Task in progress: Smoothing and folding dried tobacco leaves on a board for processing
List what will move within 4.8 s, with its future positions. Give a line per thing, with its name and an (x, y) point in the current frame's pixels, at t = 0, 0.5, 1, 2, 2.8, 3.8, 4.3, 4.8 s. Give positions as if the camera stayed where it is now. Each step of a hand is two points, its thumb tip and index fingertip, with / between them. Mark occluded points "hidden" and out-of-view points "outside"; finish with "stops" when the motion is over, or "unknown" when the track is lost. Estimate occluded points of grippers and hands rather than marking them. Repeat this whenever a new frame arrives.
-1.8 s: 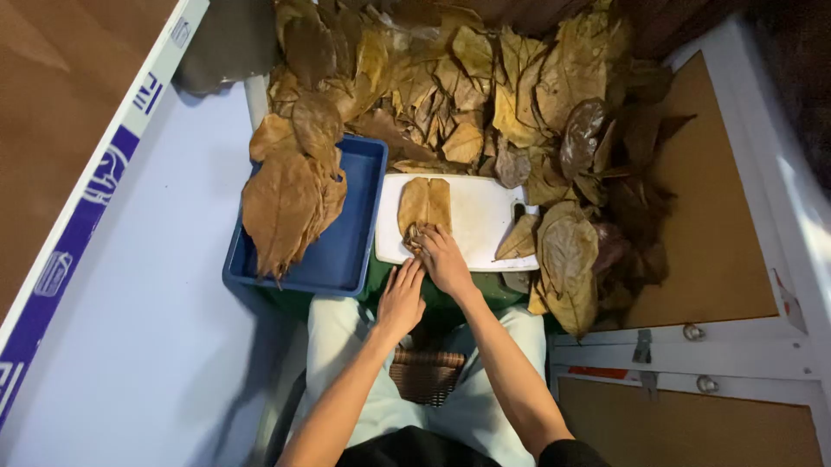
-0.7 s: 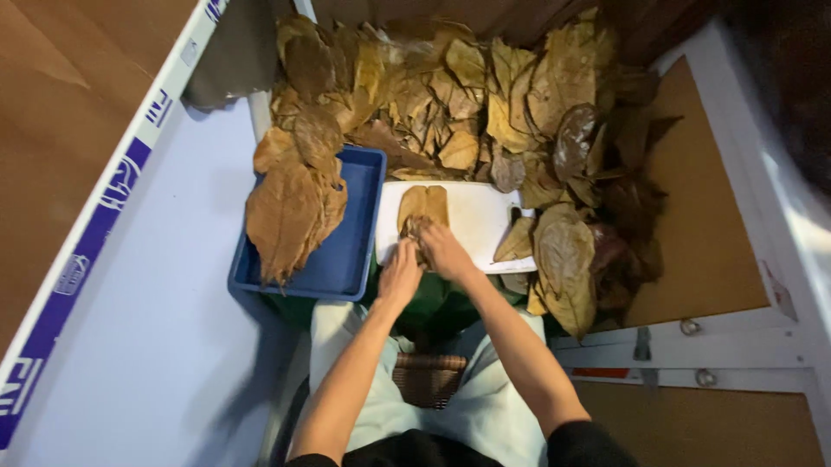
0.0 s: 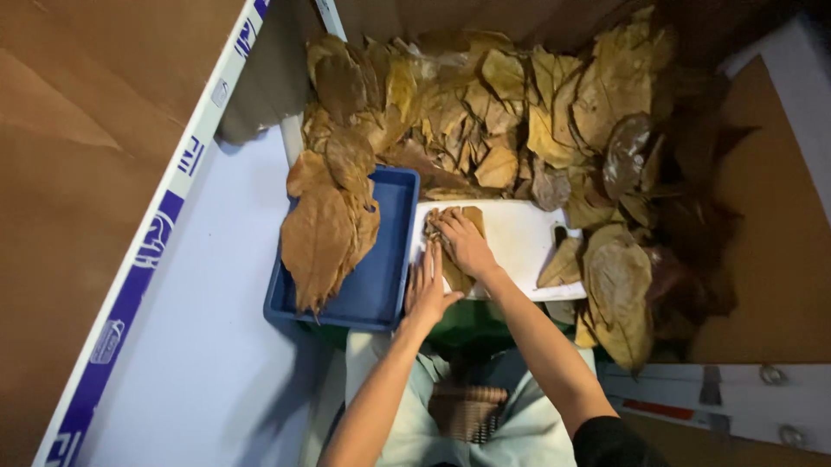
crumpled stained cloth: (438, 223) (439, 212) (453, 271) (441, 207) (461, 270) (494, 233) (537, 246) (537, 246)
olive-brown pointed tobacco leaf: (457, 249) (458, 249) (461, 245) (456, 250) (464, 245) (464, 246) (468, 246) (493, 242)
left hand: (462, 296)/(437, 243) (464, 291)/(443, 254) (457, 298)/(439, 243) (463, 295)/(442, 257) (468, 300)/(453, 246) (469, 297)/(456, 261) (469, 278)/(466, 261) (464, 260)/(468, 236)
right hand: (440, 240)/(433, 221) (442, 225)/(432, 212) (461, 295)/(452, 281) (447, 221)/(441, 211) (470, 295)/(461, 279) (497, 241)/(496, 224) (481, 255)/(497, 243) (509, 240)/(514, 233)

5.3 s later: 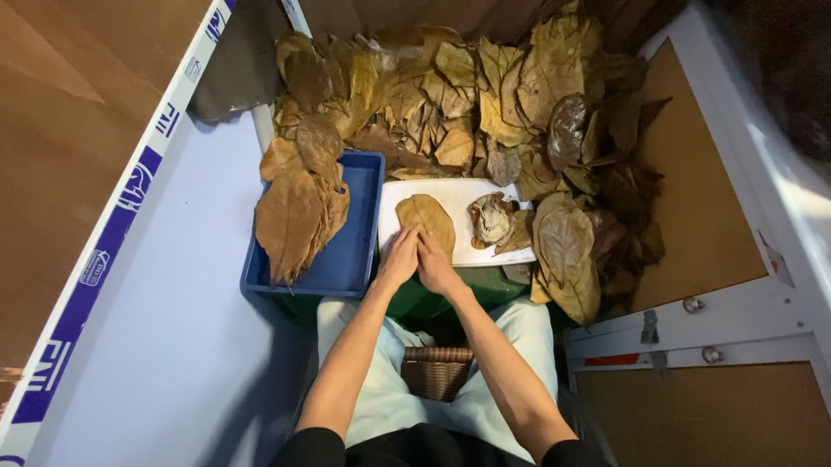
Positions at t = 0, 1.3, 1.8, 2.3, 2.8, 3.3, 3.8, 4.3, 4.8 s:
crumpled stained cloth: (490, 219) (490, 219) (489, 214) (430, 234) (431, 191) (436, 217) (429, 209) (466, 183) (425, 212)
left hand: (415, 239)/(421, 224) (423, 247)/(431, 231) (433, 252)/(431, 228) (429, 264)/(416, 238) (439, 259)/(421, 225) (430, 257)/(417, 226) stops
right hand: (415, 258)/(410, 232) (452, 250)/(445, 224) (483, 226)/(477, 203) (428, 253)/(419, 235) (429, 199)/(423, 188) (440, 209)/(431, 203) (425, 222)/(415, 212) (466, 182)/(465, 165) (421, 226)/(418, 215)

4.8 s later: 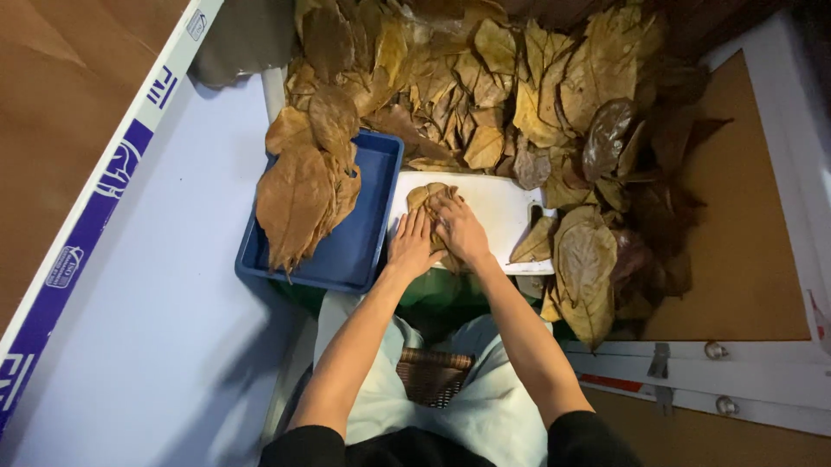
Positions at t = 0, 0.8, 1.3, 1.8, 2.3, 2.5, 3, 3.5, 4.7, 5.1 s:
crumpled stained cloth: (441, 208) (502, 228) (437, 203) (498, 249) (436, 210) (437, 226) (491, 206) (438, 223) (441, 240) (445, 233)
left hand: (445, 253)/(427, 216) (440, 236)/(435, 220) (440, 242)/(431, 226) (424, 240)/(427, 223) (432, 254)/(424, 234) (431, 256)/(421, 230) (432, 258)/(427, 236) (432, 263)/(427, 243) (427, 261)/(421, 237) (431, 258)/(424, 216)
right hand: (436, 223)/(434, 211) (502, 227)/(505, 209) (439, 216)/(432, 203) (498, 249)/(494, 239) (429, 206)/(427, 210) (436, 244)/(433, 226) (489, 207)/(490, 187) (435, 241)/(431, 218) (432, 264)/(436, 236) (439, 249)/(444, 229)

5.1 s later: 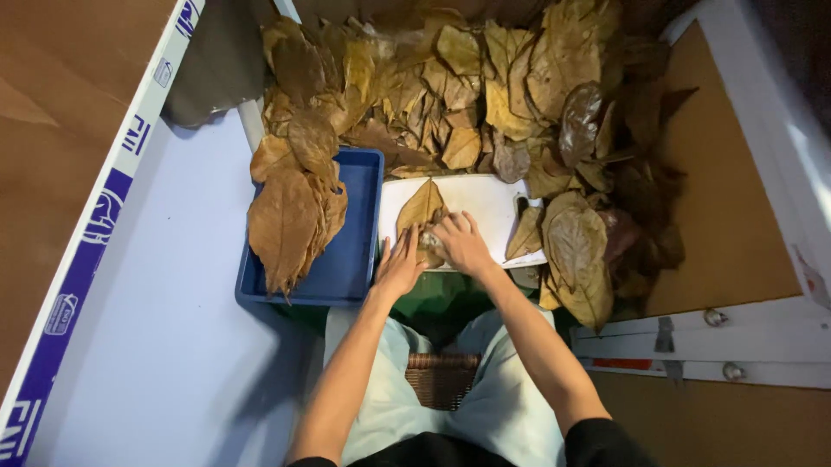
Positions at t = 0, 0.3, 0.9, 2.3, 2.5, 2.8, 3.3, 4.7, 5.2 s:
crumpled stained cloth: (436, 237) (439, 202) (452, 224) (473, 227) (419, 242) (434, 245) (463, 220) (457, 247) (423, 228)
left hand: (426, 263)/(413, 224) (429, 263)/(426, 236) (430, 263)/(427, 237) (441, 263)/(424, 240) (434, 268)/(423, 240) (437, 270)/(421, 239) (437, 269)/(430, 234) (433, 265)/(435, 255) (428, 284)/(433, 267)
right hand: (433, 253)/(435, 233) (436, 214)/(438, 199) (452, 238)/(448, 229) (468, 228)/(482, 206) (424, 246)/(431, 234) (434, 263)/(433, 243) (468, 237)/(465, 216) (464, 263)/(468, 231) (432, 233)/(421, 217)

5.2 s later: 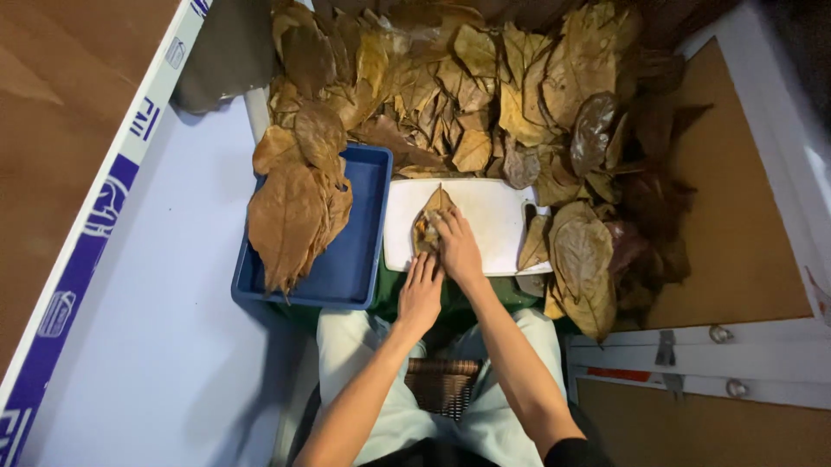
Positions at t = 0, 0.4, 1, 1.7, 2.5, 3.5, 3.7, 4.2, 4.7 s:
crumpled stained cloth: (431, 228) (444, 187) (423, 237) (427, 190) (502, 212) stops
olive-brown pointed tobacco leaf: (436, 221) (435, 234) (438, 223) (432, 234) (436, 236) (284, 205) (284, 204) (293, 209) (290, 216)
left hand: (435, 286)/(440, 269) (437, 277)/(443, 257) (426, 293)/(437, 272) (433, 284)/(438, 268) (423, 275)/(434, 268) (264, 225)/(251, 203) (304, 245)/(297, 223) (294, 249)/(291, 219) (357, 169)/(358, 153)
right hand: (441, 234)/(430, 217) (445, 199)/(445, 179) (425, 255)/(421, 238) (426, 202)/(432, 190) (463, 262)/(453, 252) (311, 211)/(322, 203) (311, 213)/(324, 188) (333, 264)/(319, 256) (415, 126)/(417, 119)

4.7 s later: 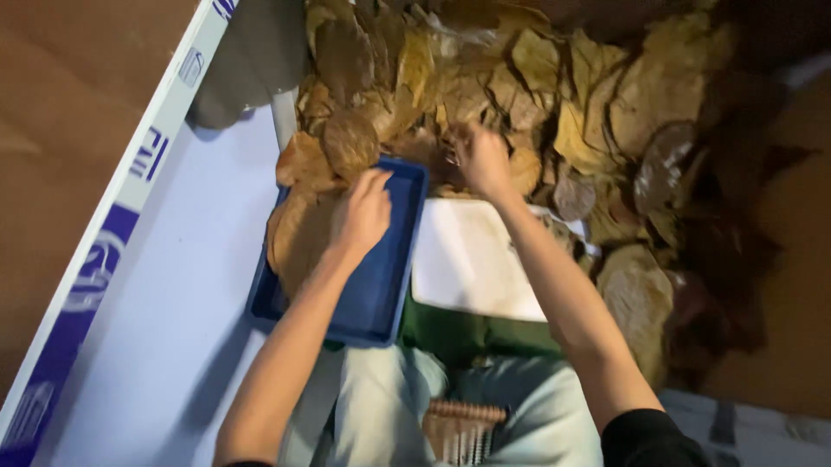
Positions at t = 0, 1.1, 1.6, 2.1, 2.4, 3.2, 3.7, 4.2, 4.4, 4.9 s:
crumpled stained cloth: (558, 233) (558, 233) (558, 233) (548, 235) (538, 226) (469, 215) (479, 261) (477, 250) (472, 223) (514, 254)
small golden oval tobacco leaf: hidden (528, 157) (478, 263) (480, 251) (479, 253) (470, 257) (471, 245) stops
left hand: (388, 192)/(391, 174) (471, 185)/(471, 183) (460, 300)/(455, 286) (469, 302)/(470, 280) (473, 308)/(470, 284) (477, 305)/(470, 286) (471, 299)/(463, 280) (476, 306)/(463, 278) (478, 306)/(468, 274) (480, 306)/(470, 274)
right hand: (457, 145)/(460, 137) (569, 158)/(570, 159) (468, 312)/(469, 283) (540, 254)/(533, 226) (542, 251)/(540, 227) (473, 231)/(466, 212) (480, 280)/(477, 256) (479, 276)/(472, 251) (471, 246)/(466, 224) (513, 273)/(526, 249)

